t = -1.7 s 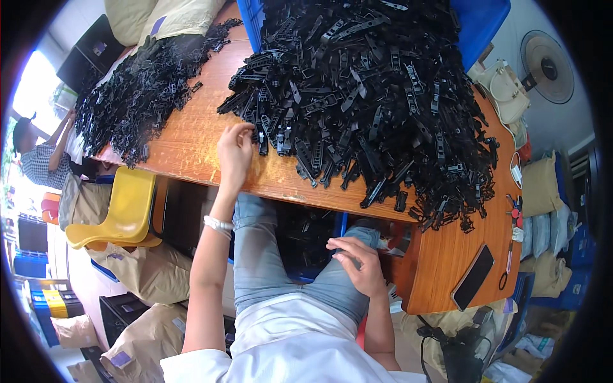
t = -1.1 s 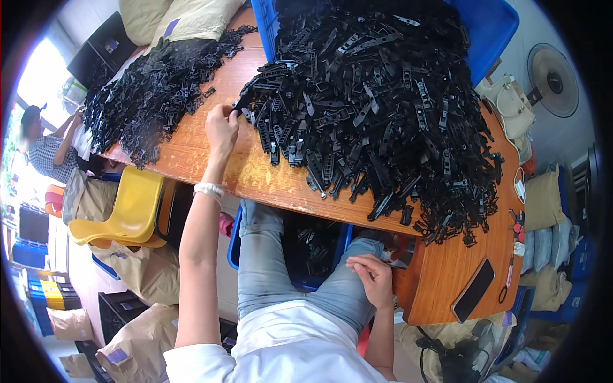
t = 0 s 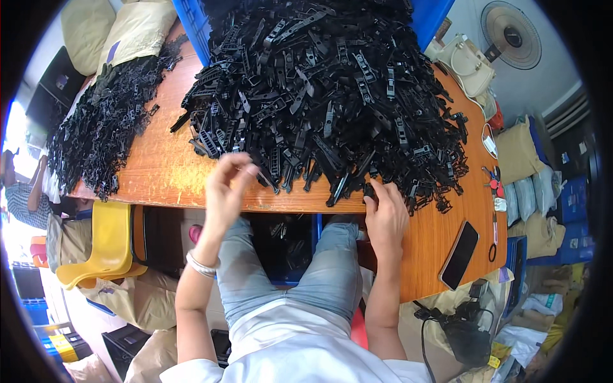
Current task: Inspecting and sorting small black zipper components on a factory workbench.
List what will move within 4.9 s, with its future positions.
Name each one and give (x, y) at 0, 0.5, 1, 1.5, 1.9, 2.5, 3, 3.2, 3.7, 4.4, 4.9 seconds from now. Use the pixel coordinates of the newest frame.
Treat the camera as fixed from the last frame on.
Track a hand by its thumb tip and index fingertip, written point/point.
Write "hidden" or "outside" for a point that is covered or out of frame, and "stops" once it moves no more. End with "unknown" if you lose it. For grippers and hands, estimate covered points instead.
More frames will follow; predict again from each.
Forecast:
black plastic buckle assembly: hidden (306, 215) (328, 228) (349, 230) (347, 229) (323, 209) (320, 215) (314, 219) (342, 224) (326, 242) (324, 240)
black plastic lever strip: hidden hidden hidden hidden hidden (339, 189) (339, 189) (339, 189) (341, 187) (336, 227) (315, 215)
left hand: (252, 168)/(250, 160) (311, 225)/(309, 204) (325, 241)/(326, 219) (319, 187)/(321, 181) (290, 120)/(290, 117) (301, 197)/(307, 200) (315, 210)/(311, 226) (322, 226)/(318, 226) (337, 186)/(327, 183) (321, 230)/(321, 224) (311, 229)/(317, 212)
right hand: (373, 195)/(380, 180) (375, 191)/(380, 191) (336, 237)/(334, 229) (350, 238)/(351, 233) (356, 232)/(354, 229) (336, 216)/(335, 211) (332, 226)/(336, 223) (327, 228)/(332, 218) (352, 230)/(351, 220) (338, 245)/(341, 235) (334, 246)/(338, 235)

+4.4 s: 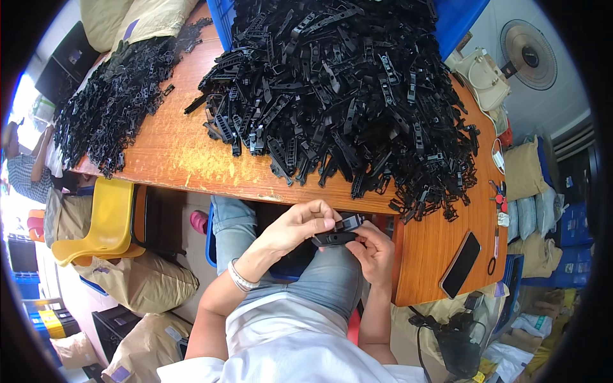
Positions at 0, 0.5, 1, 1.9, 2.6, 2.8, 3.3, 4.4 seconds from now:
black plastic buckle assembly: (334, 238) (332, 236) (323, 238) (307, 242) hidden hidden hidden hidden
black plastic lever strip: (347, 224) (326, 209) (326, 218) hidden hidden hidden hidden hidden
black plastic buckle assembly: hidden hidden hidden hidden hidden hidden (200, 116) (331, 227)
left hand: (331, 225)/(331, 220) (321, 224)/(328, 208) (314, 223)/(318, 215) (291, 229)/(292, 214) (208, 109)/(205, 111) (207, 112)/(204, 114) (206, 115)/(199, 119) (320, 237)/(329, 213)
right hand: (346, 242)/(349, 232) (341, 242)/(347, 232) (332, 245)/(338, 234) (320, 250)/(320, 227) (351, 239)/(346, 231) (394, 223)/(394, 217) (395, 211)/(398, 206) (340, 237)/(341, 232)

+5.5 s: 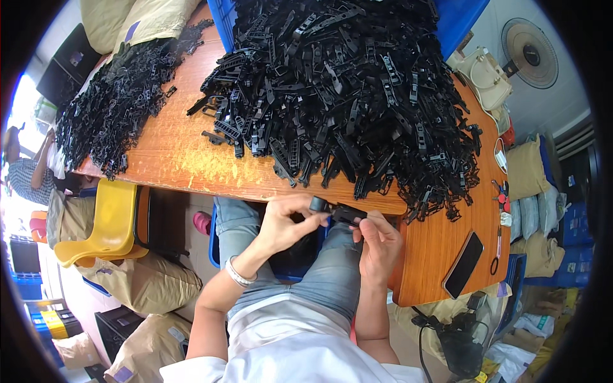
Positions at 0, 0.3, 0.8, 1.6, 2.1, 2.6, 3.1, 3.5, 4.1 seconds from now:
black plastic buckle assembly: (345, 214) (337, 222) (337, 225) (343, 224) (334, 229) (318, 238) (322, 242) hidden hidden
black plastic lever strip: (214, 138) (214, 138) (214, 138) (214, 138) (223, 154) (312, 224) hidden hidden hidden
left hand: (320, 214)/(324, 209) (322, 225)/(327, 219) (326, 230)/(330, 223) (269, 161)/(271, 161) (224, 170)/(222, 162) (312, 252)/(312, 220) (312, 255)/(316, 229) (248, 162)/(248, 157) (201, 114)/(201, 109)
right hand: (365, 222)/(360, 219) (362, 225)/(355, 224) (356, 227)/(354, 230) (354, 232)/(352, 223) (345, 234)/(343, 225) (330, 242)/(332, 226) (328, 241)/(332, 222) (324, 245)/(316, 236) (362, 240)/(357, 234)

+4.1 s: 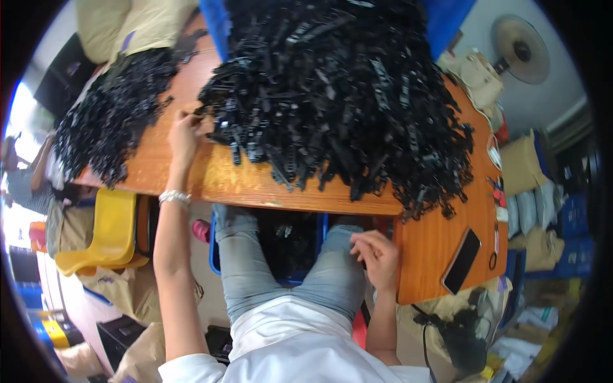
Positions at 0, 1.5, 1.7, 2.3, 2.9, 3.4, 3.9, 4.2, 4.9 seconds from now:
black plastic buckle assembly: (196, 117) (328, 241) (345, 236) (332, 233) (335, 230) (336, 219) (320, 226) (320, 224) (307, 235)
left hand: (199, 123)/(199, 118) (322, 242)/(328, 227) (269, 181)/(272, 173) (218, 112)/(214, 112) (237, 82)/(234, 80) (258, 125)/(251, 126) (305, 223)/(315, 218) (298, 217)/(317, 217) (315, 247)/(312, 238)
right hand: (360, 241)/(355, 236) (336, 251)/(334, 245) (349, 244)/(351, 238) (338, 241)/(338, 233) (342, 238)/(343, 231) (342, 229)/(341, 222) (339, 225)/(334, 222) (334, 228)/(335, 225) (318, 241)/(323, 234)

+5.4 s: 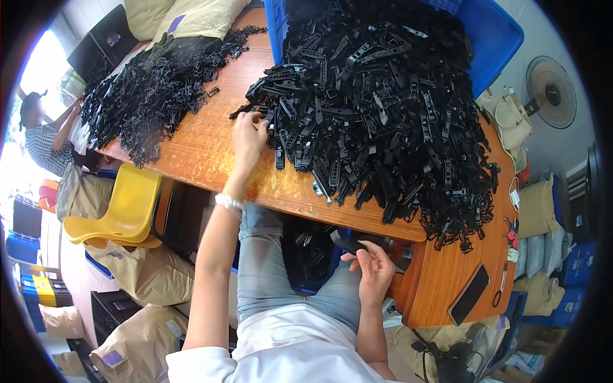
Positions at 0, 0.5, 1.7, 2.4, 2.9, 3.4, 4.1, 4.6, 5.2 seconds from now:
black plastic buckle assembly: hidden hidden hidden hidden (300, 167) (366, 249) (362, 254) (384, 248) (380, 227)
left hand: (270, 121)/(266, 121) (255, 118)/(249, 118) (336, 266)/(341, 239) (256, 116)/(253, 113) (303, 169)/(302, 158) (354, 237)/(369, 240) (355, 229)/(364, 240) (379, 137)/(375, 132) (359, 173)/(353, 169)
right hand: (361, 250)/(358, 241) (357, 250)/(354, 242) (350, 256)/(355, 240) (390, 249)/(387, 242) (420, 232)/(428, 225) (388, 250)/(392, 239) (367, 263)/(369, 253) (393, 252)/(387, 249) (386, 237)/(383, 228)

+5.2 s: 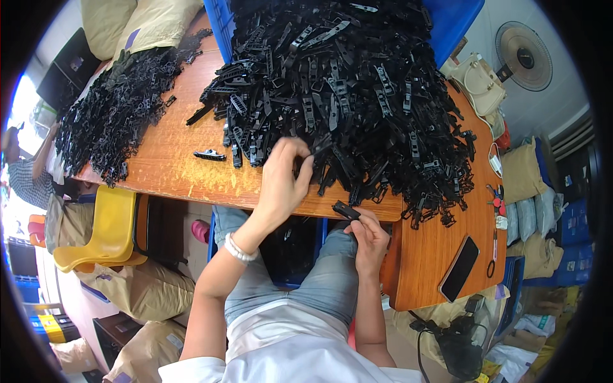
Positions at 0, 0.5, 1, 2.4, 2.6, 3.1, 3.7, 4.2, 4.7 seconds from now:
black plastic buckle assembly: (346, 211) (327, 213) (319, 220) (312, 240) (314, 244) (292, 254) hidden hidden hidden
black slotted plastic lever: (210, 155) (210, 155) (210, 155) (307, 226) (311, 230) hidden hidden hidden hidden
black plastic buckle frame: hidden hidden hidden hidden hidden hidden hidden (199, 129) (315, 236)
small black plastic clip: hidden hidden hidden hidden hidden (377, 194) (377, 194) (378, 202) (326, 230)
left hand: (312, 159)/(305, 156) (313, 194)/(307, 221) (325, 222)/(321, 226) (309, 251)/(313, 220) (310, 253)/(313, 222) (270, 206)/(275, 198) (216, 124)/(212, 120) (206, 133)/(202, 130) (313, 220)/(326, 224)
right hand: (354, 220)/(350, 212) (343, 219)/(339, 214) (334, 227)/(337, 222) (324, 243)/(330, 233) (326, 240)/(334, 219) (313, 253)/(308, 239) (351, 230)/(345, 223) (377, 209)/(382, 206) (336, 245)/(328, 238)

